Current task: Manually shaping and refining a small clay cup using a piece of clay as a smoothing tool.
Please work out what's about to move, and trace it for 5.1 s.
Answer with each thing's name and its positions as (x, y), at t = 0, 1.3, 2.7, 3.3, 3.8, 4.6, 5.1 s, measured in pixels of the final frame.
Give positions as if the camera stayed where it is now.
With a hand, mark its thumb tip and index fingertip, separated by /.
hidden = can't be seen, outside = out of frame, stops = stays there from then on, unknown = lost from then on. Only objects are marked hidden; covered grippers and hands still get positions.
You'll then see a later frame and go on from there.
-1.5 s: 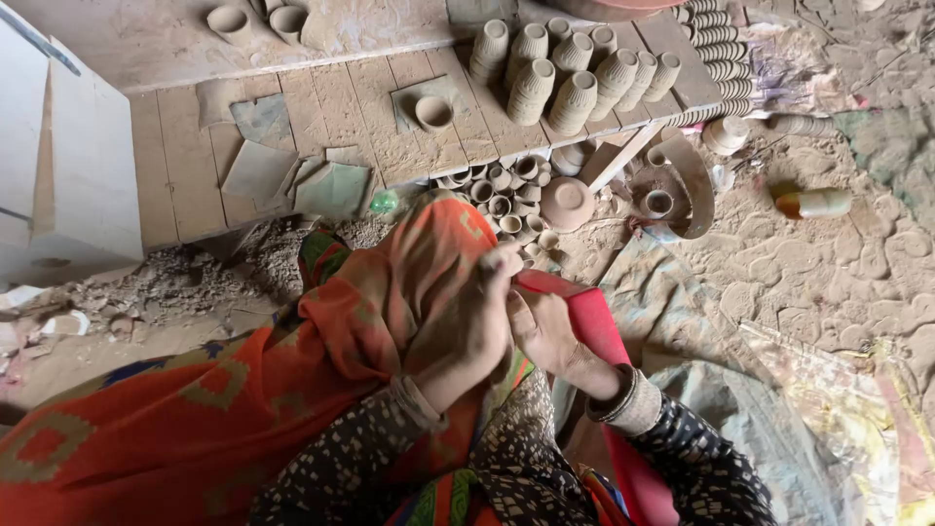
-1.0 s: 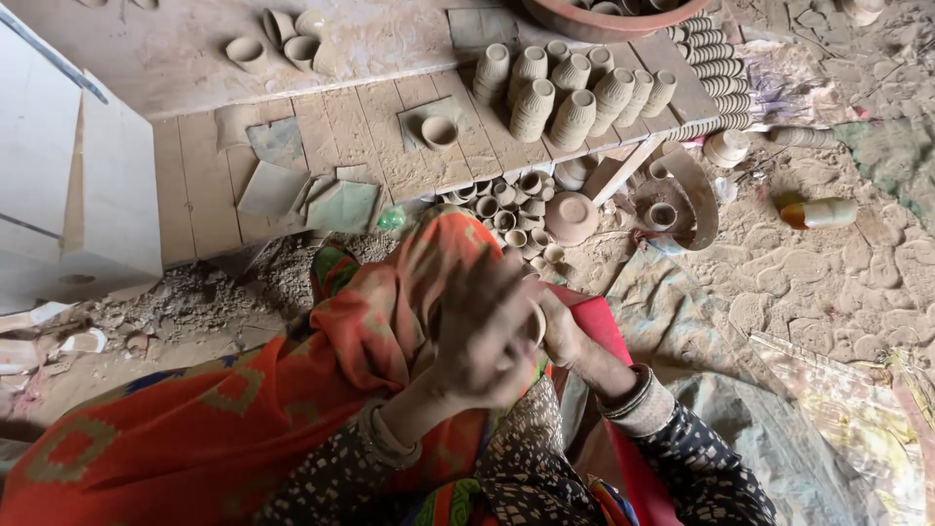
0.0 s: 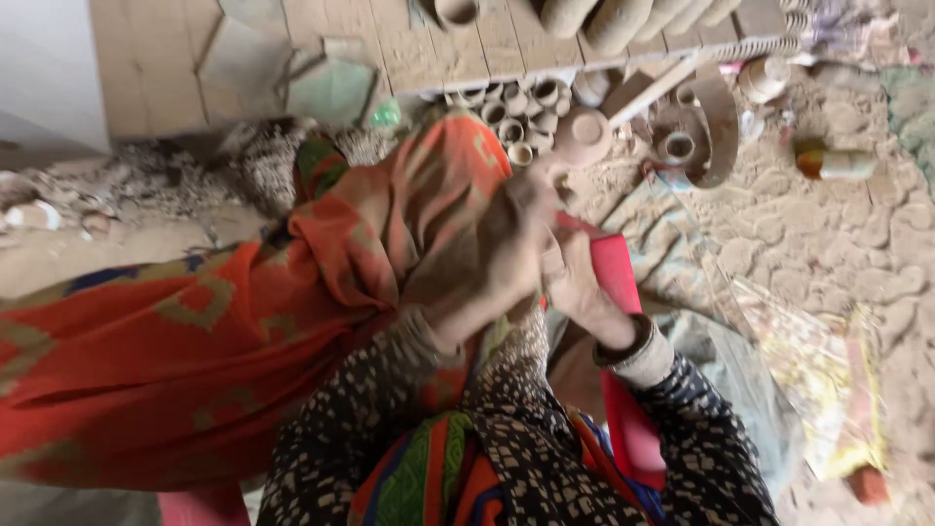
small clay cup: hidden (554, 236) (562, 209) (553, 219) (550, 207) (551, 221) (558, 197)
flat clay-colored smoothing piece: hidden (493, 258) (549, 231) (457, 217) (530, 232) (456, 173) (448, 209)
left hand: (551, 197)/(557, 160) (556, 275)/(567, 246) (565, 249)/(574, 231) (527, 254)/(545, 240) (555, 251)/(568, 230) (514, 243)/(535, 221) (459, 215)/(457, 186)
right hand: (530, 253)/(517, 232) (552, 222)/(548, 204) (589, 182)/(559, 179) (570, 179)/(527, 196) (575, 181)/(542, 173) (554, 202)/(543, 193) (590, 162)/(554, 160)

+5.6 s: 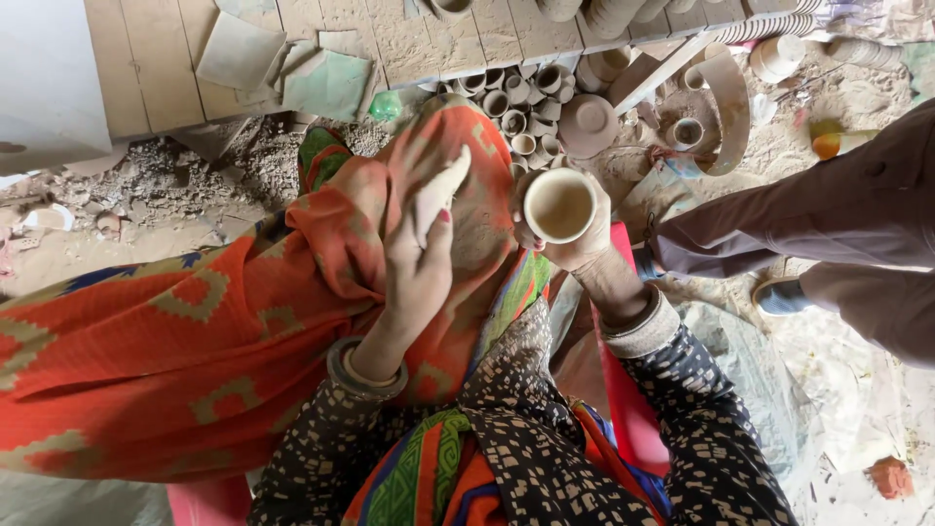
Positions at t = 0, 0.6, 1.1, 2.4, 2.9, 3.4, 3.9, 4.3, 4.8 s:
small clay cup: (560, 206) (555, 208) (556, 207) (507, 191) (494, 194) (529, 187) (513, 202) (506, 218) (507, 222)
flat clay-colored smoothing piece: (440, 193) (460, 189) (475, 211) (379, 195) (453, 230) (390, 203) (449, 217) (443, 192) (464, 204)
left hand: (445, 213)/(451, 176) (467, 219)/(474, 183) (534, 265)/(542, 222) (387, 217)/(386, 170) (482, 260)/(484, 228) (395, 228)/(400, 206) (463, 238)/(459, 196) (468, 239)/(456, 184) (485, 227)/(463, 163)
right hand: (590, 163)/(527, 206) (583, 157)/(528, 199) (586, 170)/(545, 178) (535, 142)/(482, 169) (504, 166)/(484, 168) (571, 143)/(511, 151) (543, 160)/(499, 156) (526, 175)/(489, 182) (487, 222)/(505, 179)

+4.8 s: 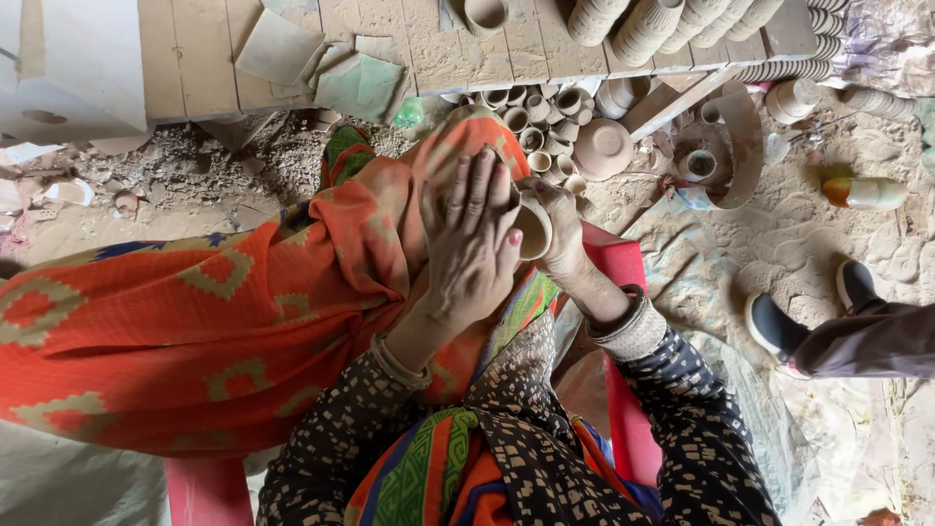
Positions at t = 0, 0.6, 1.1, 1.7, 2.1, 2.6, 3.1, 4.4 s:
small clay cup: (530, 229) (531, 211) (534, 207) (529, 217) (524, 227) (546, 218) (532, 226) (525, 218)
flat clay-colored smoothing piece: (497, 205) (472, 183) (484, 209) (499, 204) (445, 214) (480, 218) (486, 227) (505, 240)
left hand: (514, 229)/(501, 165) (497, 244)/(495, 184) (534, 258)/(536, 211) (517, 244)/(511, 197) (419, 210)/(423, 189) (489, 256)/(488, 197) (544, 268)/(540, 235) (522, 249)/(525, 229)
right hand: (511, 227)/(533, 188) (555, 183)/(529, 180) (547, 183)/(529, 185) (537, 190)/(521, 204) (546, 186)/(510, 196) (575, 182)/(530, 193) (556, 186)/(517, 199) (520, 201)/(523, 185)

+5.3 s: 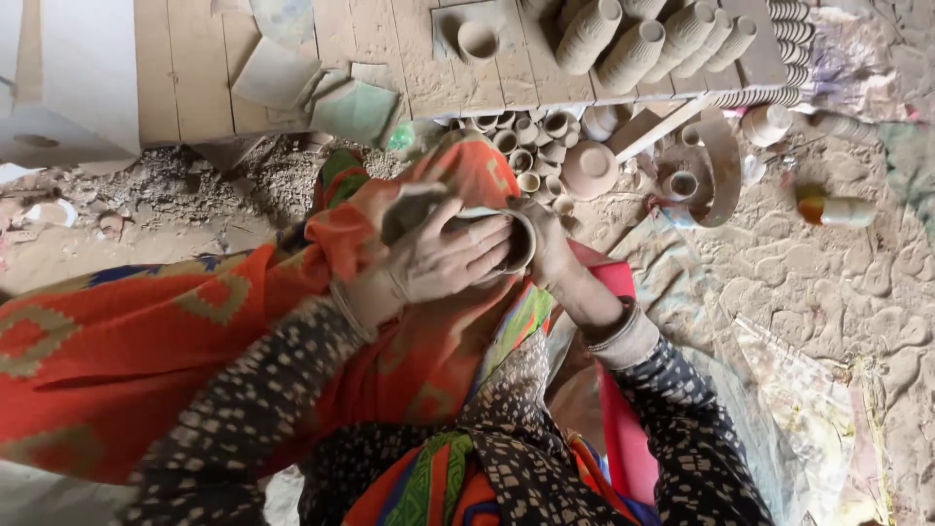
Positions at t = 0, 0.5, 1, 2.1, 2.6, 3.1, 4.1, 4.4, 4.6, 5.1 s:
small clay cup: (513, 241) (505, 235) (517, 240) (558, 204) (551, 174) (489, 215) (570, 215) (539, 214) (557, 214) (562, 202)
flat clay-colored smoothing piece: (419, 213) (486, 245) (424, 182) (443, 222) (411, 201) (464, 239) (443, 219) stops
left hand: (495, 268)/(511, 240) (524, 262)/(525, 238) (492, 262)/(507, 242) (431, 217)/(446, 197) (420, 197)/(413, 175) (435, 190)/(442, 164) (419, 207)/(434, 182) stops
right hand: (520, 205)/(500, 208) (516, 230)/(508, 207) (525, 200)/(503, 213) (590, 175)/(530, 184) (577, 166)/(563, 146) (482, 238)/(473, 218) (601, 170)/(544, 191) (584, 172)/(520, 179) (599, 166)/(532, 174) (609, 168)/(536, 176)

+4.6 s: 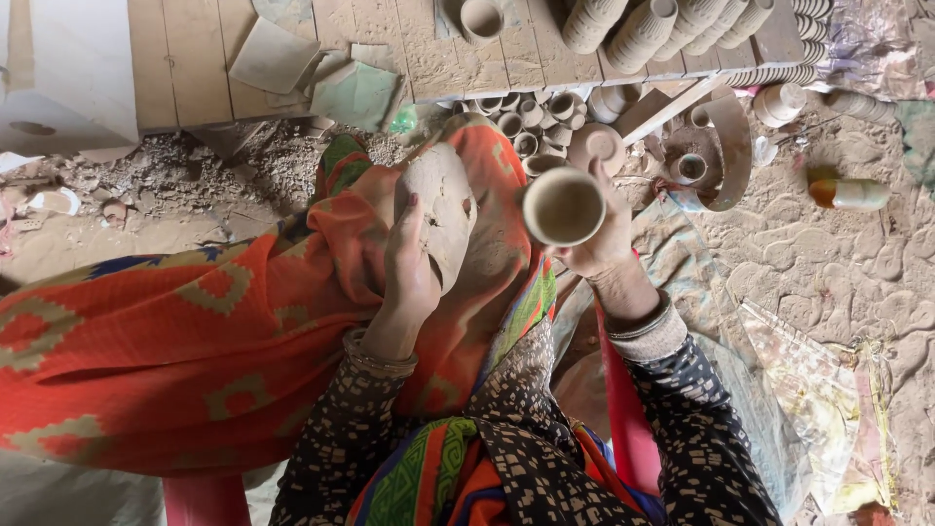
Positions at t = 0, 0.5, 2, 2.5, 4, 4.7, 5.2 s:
small clay cup: (564, 207) (570, 195) (559, 222) (557, 224) (543, 226) (539, 215) (558, 222)
flat clay-colored smoothing piece: (441, 213) (443, 213) (498, 259) (539, 254) (442, 242) (455, 247) (439, 235)
left hand: (411, 202)/(430, 177) (416, 204)/(436, 180) (577, 269)/(588, 223) (563, 267)/(572, 238) (550, 277)/(558, 232) (550, 257)/(553, 234) (533, 264)/(539, 233)
right hand: (608, 158)/(539, 166) (619, 160)/(543, 169) (566, 201)/(536, 200) (554, 212)/(568, 185) (543, 208)/(535, 196) (560, 190)/(544, 183) (561, 197)/(541, 189)

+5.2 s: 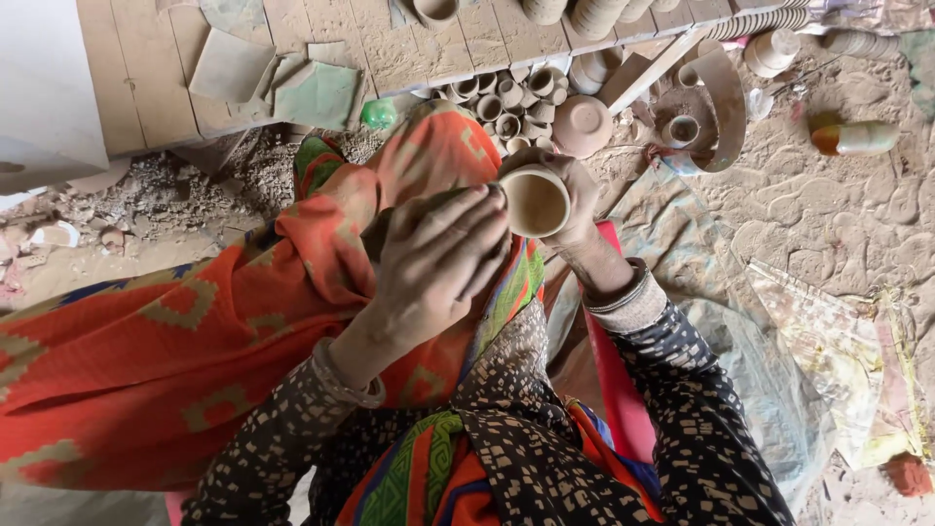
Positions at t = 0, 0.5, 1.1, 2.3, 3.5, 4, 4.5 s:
small clay cup: (533, 202) (529, 199) (529, 194) (526, 193) (492, 235) (482, 242) (490, 245)
flat clay-colored smoothing piece: (402, 226) (507, 256) (442, 203) (494, 227) (492, 282) (477, 268) (491, 277)
left hand: (500, 246)/(502, 214) (529, 263)/(543, 226) (455, 242)/(469, 224) (512, 269)/(514, 241) (461, 195)/(466, 157) (474, 225)/(454, 180) (464, 188)/(469, 140)
right hand: (532, 175)/(513, 170) (532, 180)/(533, 173) (514, 192)/(546, 158) (512, 188)/(515, 167) (494, 233)/(481, 209) (485, 229)/(473, 215) (471, 255)/(472, 220)

